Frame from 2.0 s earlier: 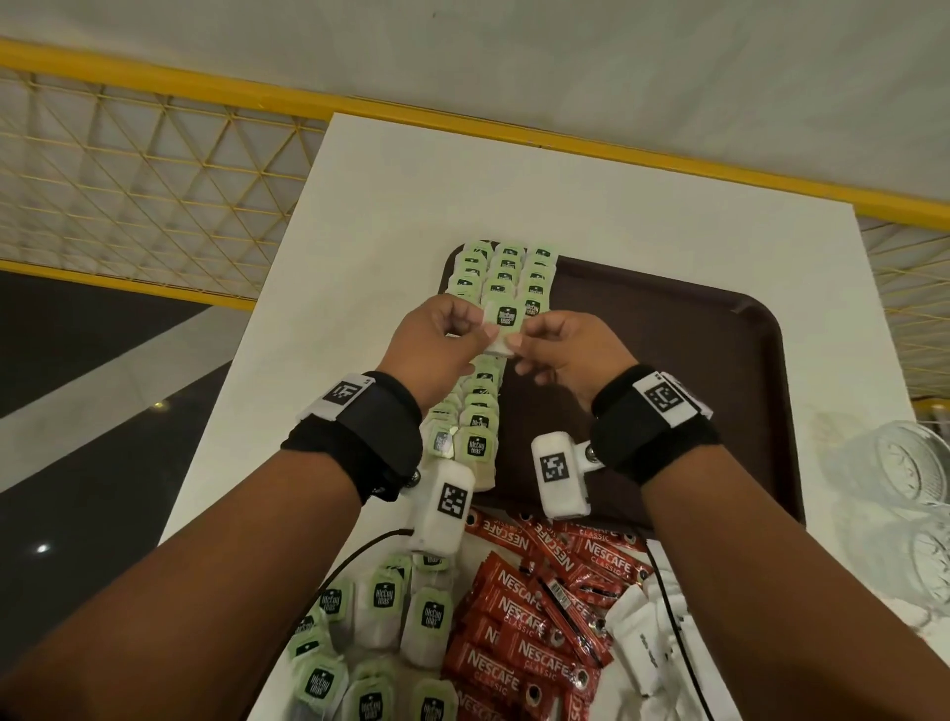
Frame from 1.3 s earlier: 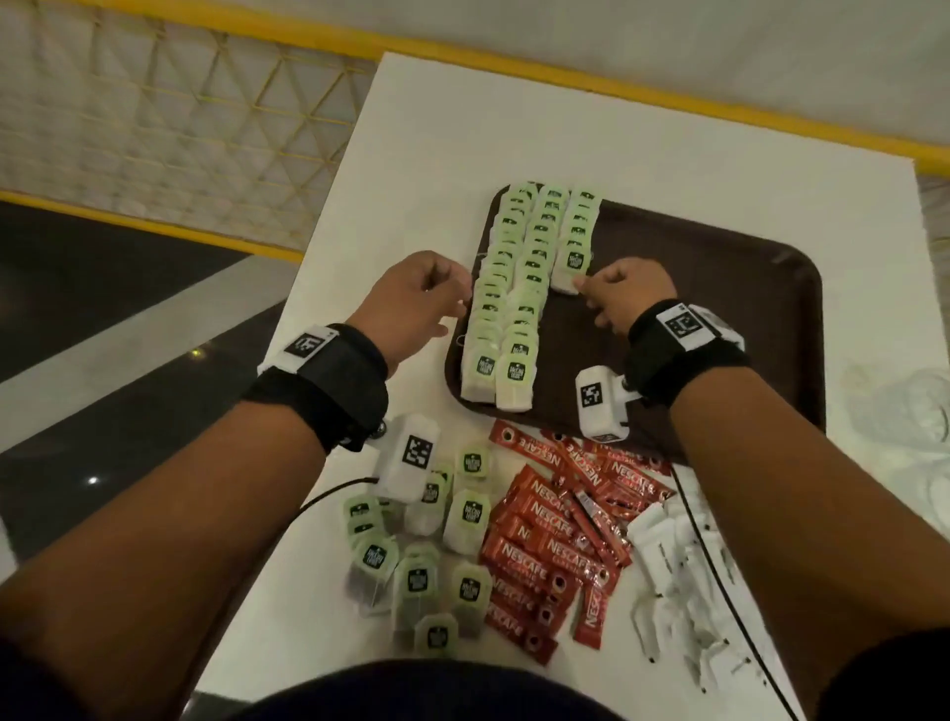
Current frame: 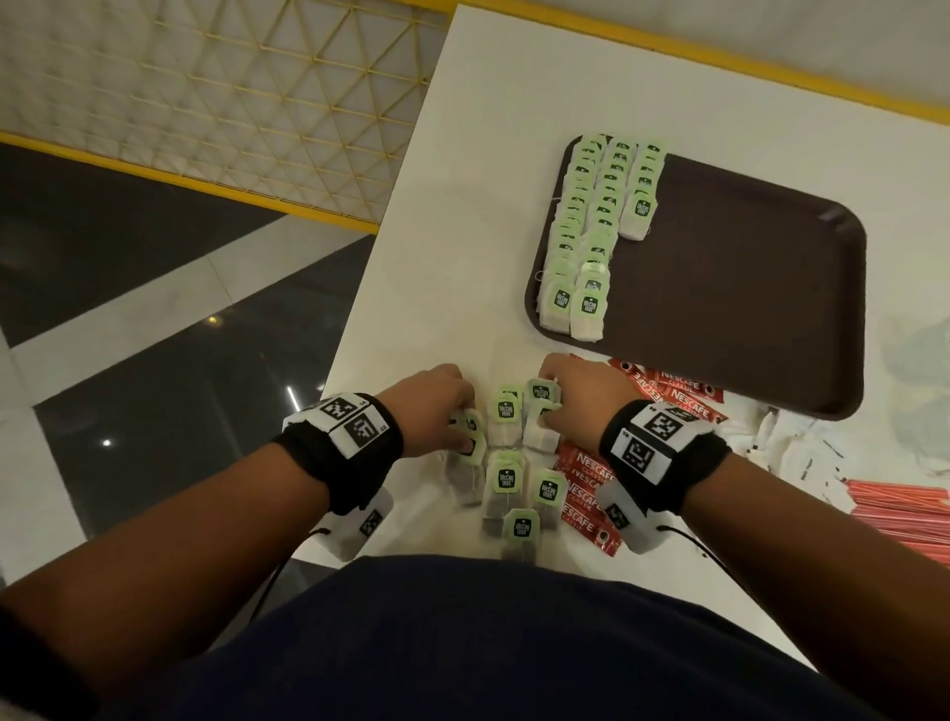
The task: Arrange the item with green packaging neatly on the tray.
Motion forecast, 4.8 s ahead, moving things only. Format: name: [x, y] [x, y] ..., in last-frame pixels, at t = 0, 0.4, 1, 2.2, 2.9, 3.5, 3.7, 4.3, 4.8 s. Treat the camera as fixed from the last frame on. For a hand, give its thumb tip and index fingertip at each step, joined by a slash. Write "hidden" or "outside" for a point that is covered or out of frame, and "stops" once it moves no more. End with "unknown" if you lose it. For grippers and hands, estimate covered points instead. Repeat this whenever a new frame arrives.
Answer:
bunch of green-tagged tea bags: [466, 453] [480, 384] [585, 240] [611, 217] [645, 249] [604, 235] [600, 236] [590, 228] [568, 220]
small bunch of green-tagged tea bags: [542, 412] [560, 370] [613, 272] [640, 217] hidden hidden hidden hidden hidden
green-tagged tea bag: hidden hidden hidden hidden [654, 292] [641, 277] [675, 290] [652, 244] [633, 228]
green-tagged tea bag: hidden hidden hidden hidden hidden [617, 274] [616, 274] [605, 265] [584, 258]
left hand: [472, 445]/[467, 412] [477, 367]/[469, 357] [590, 234]/[589, 242] [642, 225]/[627, 212] [650, 256]/[648, 229] [608, 239]/[609, 217] [605, 237]/[605, 217] [595, 229]/[598, 212] [572, 221]/[566, 213]
right hand: [544, 415]/[544, 390] [557, 368]/[561, 368] [613, 268]/[618, 247] [622, 240]/[628, 237] [694, 295]/[675, 287] [651, 272]/[662, 275] [678, 272]/[693, 266] [660, 247]/[675, 226] [643, 214]/[665, 207]

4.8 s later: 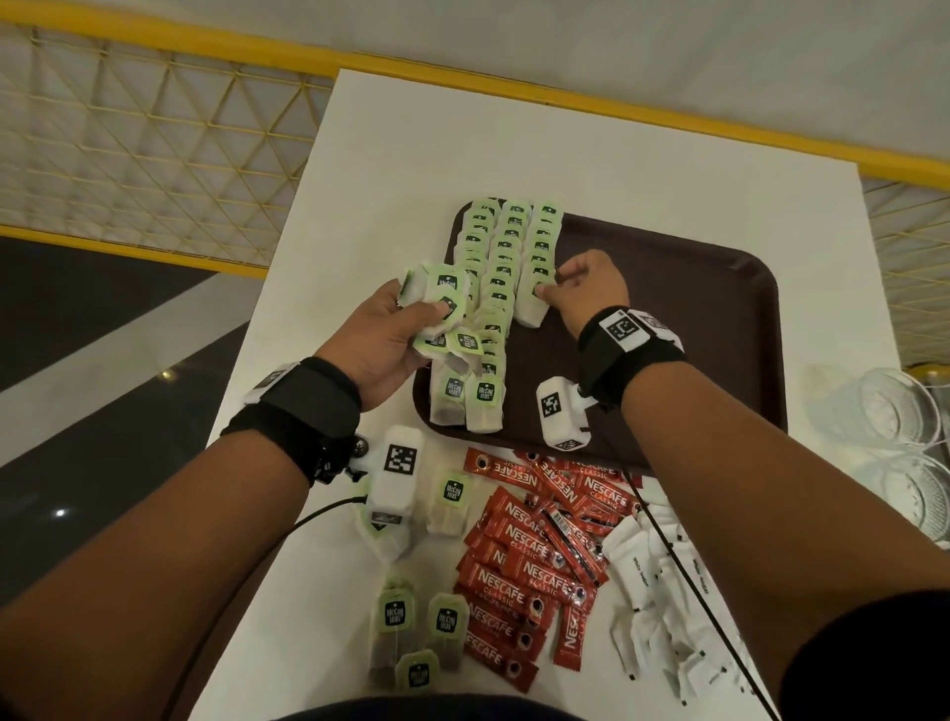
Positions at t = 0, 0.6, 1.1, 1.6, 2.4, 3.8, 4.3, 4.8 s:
bunch of green-tagged tea bags: [442, 309] [454, 301] [444, 322] [443, 337] [432, 329] [443, 337] [456, 348] [458, 341]
green-tagged tea bag: [466, 348] [494, 416] [520, 434] [527, 433] [532, 316] hidden hidden hidden
green-tagged tea bag: hidden hidden hidden hidden [441, 308] [530, 321] [529, 329] hidden
green-tagged tea bag: hidden hidden hidden hidden hidden [452, 336] [468, 349] [487, 341]
green-tagged tea bag: hidden hidden hidden hidden hidden [443, 371] [451, 387] [467, 380]
left hand: [446, 309]/[449, 294] [464, 302]/[459, 286] [452, 324]/[452, 305] [451, 341]/[455, 321] [438, 332]/[441, 309] [452, 335]/[456, 311] [468, 349]/[463, 321] [471, 317]/[471, 310]
right hand: [540, 283]/[563, 274] [491, 348]/[487, 336] [500, 475]/[504, 429] [535, 436]/[530, 427] [533, 309]/[556, 291] [540, 310]/[544, 311] [520, 293]/[531, 303] [499, 334]/[508, 328]

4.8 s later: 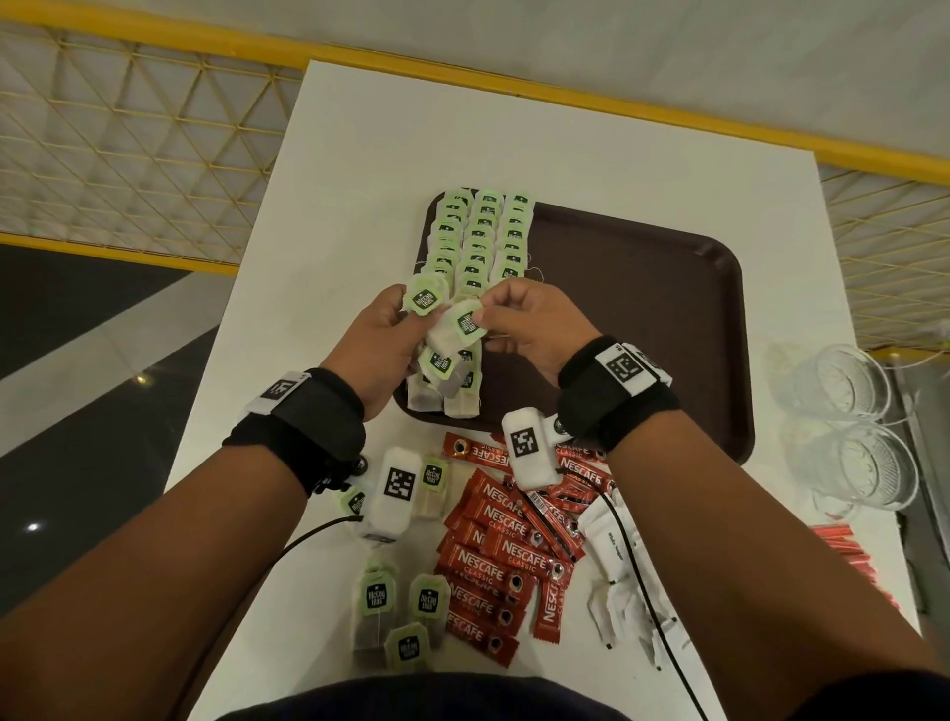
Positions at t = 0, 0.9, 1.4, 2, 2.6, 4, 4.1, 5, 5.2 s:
bunch of green-tagged tea bags: [432, 327] [394, 333] [413, 358] [430, 374] [430, 364] [427, 352] [421, 353] hidden hidden
green-tagged tea bag: [460, 326] [502, 325] [504, 325] [504, 325] hidden hidden hidden hidden hidden
green-tagged tea bag: [442, 366] [479, 408] [479, 408] [485, 398] [506, 336] hidden hidden hidden hidden
green-tagged tea bag: hidden hidden hidden hidden [433, 347] [490, 332] [504, 346] [496, 362] hidden
green-tagged tea bag: hidden hidden hidden hidden hidden [430, 337] [422, 341] [430, 354] [445, 354]
green-tagged tea bag: hidden [397, 375] [413, 401] [421, 412] [422, 403] [421, 394] [415, 395] [416, 411] [427, 415]
left hand: [444, 302]/[445, 297] [406, 321]/[406, 326] [421, 355]/[430, 346] [440, 355]/[454, 359] [439, 345]/[453, 347] [440, 341]/[447, 344] [431, 343]/[439, 346] [434, 360]/[444, 364] [455, 363]/[455, 367]
right hand: [472, 319]/[481, 312] [501, 324]/[511, 305] [480, 383]/[491, 376] [497, 398]/[493, 387] [509, 328]/[517, 323] [500, 331]/[504, 331] [515, 345]/[517, 345] [469, 333]/[485, 344] [459, 352]/[465, 352]

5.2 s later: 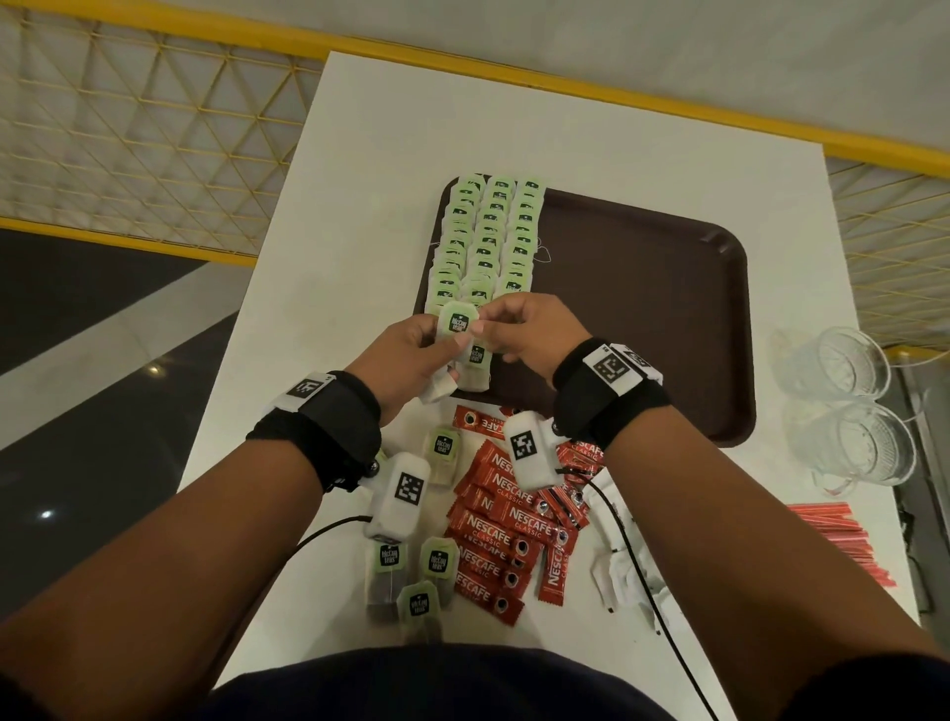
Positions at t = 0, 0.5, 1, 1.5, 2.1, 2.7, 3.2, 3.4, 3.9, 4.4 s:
green-tagged tea bag: [457, 327] [515, 328] [519, 346] [513, 329] [505, 345] hidden hidden hidden hidden hidden
green-tagged tea bag: [439, 385] [431, 390] [425, 387] [415, 388] [428, 364] [465, 361] [508, 353] [506, 356] stops
green-tagged tea bag: [367, 457] [367, 457] [367, 457] [367, 457] [367, 457] [367, 457] [367, 457] [367, 457] [382, 466] [388, 466]
left hand: [467, 335]/[466, 341] [455, 340]/[460, 344] [448, 341]/[452, 345] [437, 338]/[441, 340] [413, 353]/[436, 330] [466, 351]/[463, 298] [407, 338]/[412, 323] [402, 346]/[410, 334] [388, 472]/[365, 428] [392, 480]/[369, 438]
right hand: [471, 325]/[476, 326] [529, 320]/[533, 320] [528, 335]/[541, 335] [505, 319]/[526, 314] [487, 305]/[504, 316] [474, 355]/[480, 356] [515, 361]/[522, 362] [511, 358]/[523, 358] [449, 453]/[452, 430] [435, 461]/[450, 428]

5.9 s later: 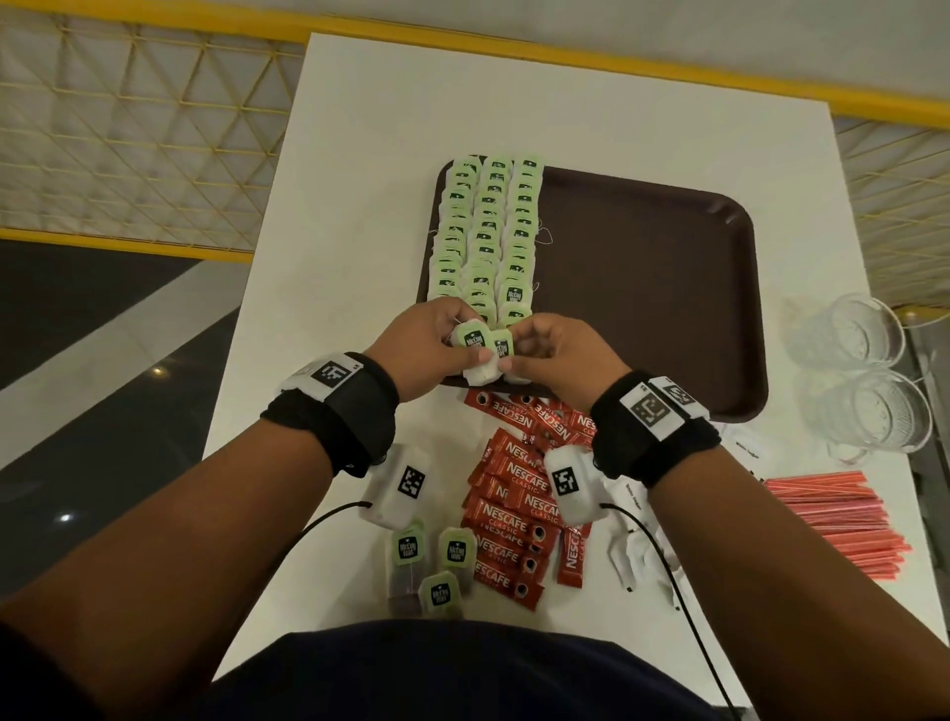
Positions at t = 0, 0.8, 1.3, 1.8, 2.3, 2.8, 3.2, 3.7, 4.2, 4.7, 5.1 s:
green-tagged tea bag: [505, 352] [523, 360] [519, 348] [514, 355] hidden hidden hidden hidden hidden hidden hidden
green-tagged tea bag: [475, 349] [461, 334] [453, 336] [461, 343] [497, 355] [515, 355] stops
green-tagged tea bag: [405, 559] [405, 559] [405, 559] [405, 559] [405, 559] [405, 559] [405, 559] [405, 557] [405, 560] [376, 520] [383, 435]
green-tagged tea bag: [456, 557] [456, 557] [456, 557] [456, 557] [456, 557] [456, 557] [456, 557] [456, 557] [448, 556] [445, 538] [444, 459]
green-tagged tea bag: [441, 598] [441, 598] [441, 598] [441, 598] [441, 598] [441, 598] [441, 598] [440, 597] [442, 587] [426, 549] [419, 479]
left hand: [490, 353]/[478, 332] [475, 334]/[464, 319] [468, 338]/[455, 324] [461, 336]/[477, 328] [500, 352]/[495, 323] [435, 348]/[435, 342] [418, 457]/[412, 448] [422, 585]/[397, 505] [409, 585]/[401, 536] [391, 537]/[377, 510] [407, 452]/[408, 415]
right hand: [498, 363]/[504, 348] [521, 369]/[529, 345] [517, 362]/[528, 339] [519, 356]/[527, 330] [506, 367]/[514, 366] [523, 360]/[540, 358] [465, 478]/[482, 459] [428, 608]/[461, 535] [430, 588]/[446, 533] [437, 551]/[434, 540] [421, 486]/[426, 459]

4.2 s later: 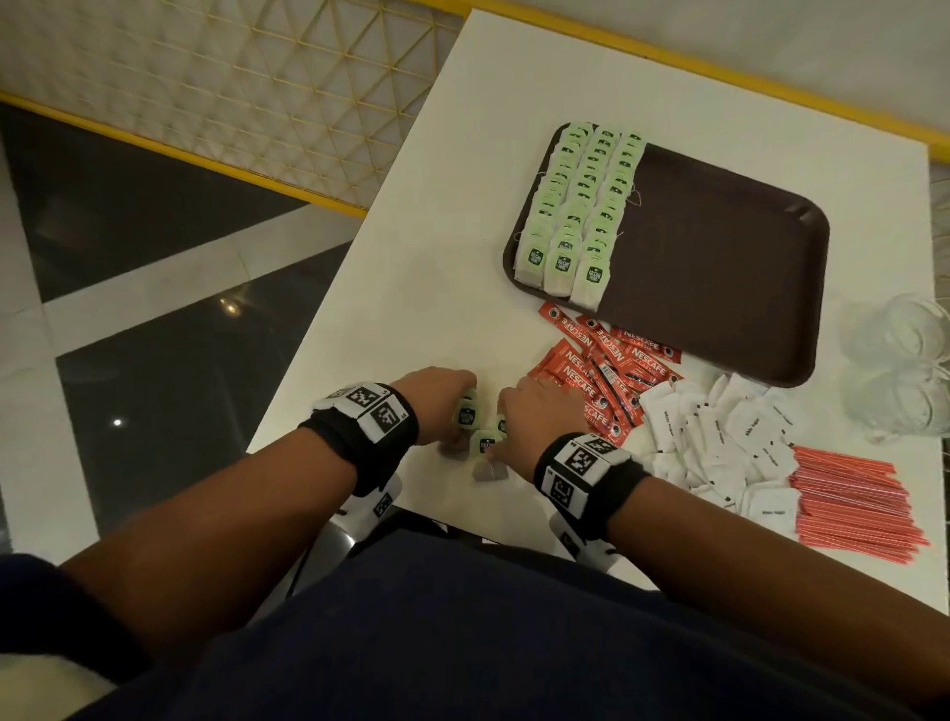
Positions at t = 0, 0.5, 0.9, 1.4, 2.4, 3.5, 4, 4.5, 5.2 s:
green-tagged tea bag: [465, 418] [453, 372] [481, 294] [518, 246] [501, 226] [481, 218] [530, 239] [532, 234] [531, 248]
green-tagged tea bag: [500, 425] [506, 398] [523, 327] [562, 260] [561, 273] [551, 276] [562, 272] [562, 272] hidden
green-tagged tea bag: [487, 453] [486, 408] [497, 344] [526, 289] [512, 267] [499, 223] [592, 253] [591, 282] [587, 293]
green-tagged tea bag: hidden hidden hidden hidden hidden hidden [531, 242] [546, 255] [568, 264]
left hand: [463, 438]/[463, 403] [460, 392]/[453, 369] [497, 312]/[501, 290] [533, 276]/[532, 253] [515, 247]/[512, 228] [494, 221]/[496, 220] [532, 238]/[543, 232] [550, 247]/[548, 238] [531, 239]/[524, 251]
right hand: [482, 441]/[502, 408] [499, 404]/[498, 394] [502, 341]/[510, 323] [554, 269]/[562, 254] [566, 261]/[576, 244] [544, 241]/[555, 243] [598, 259]/[601, 264] [603, 273]/[615, 278] [588, 270]/[586, 268]

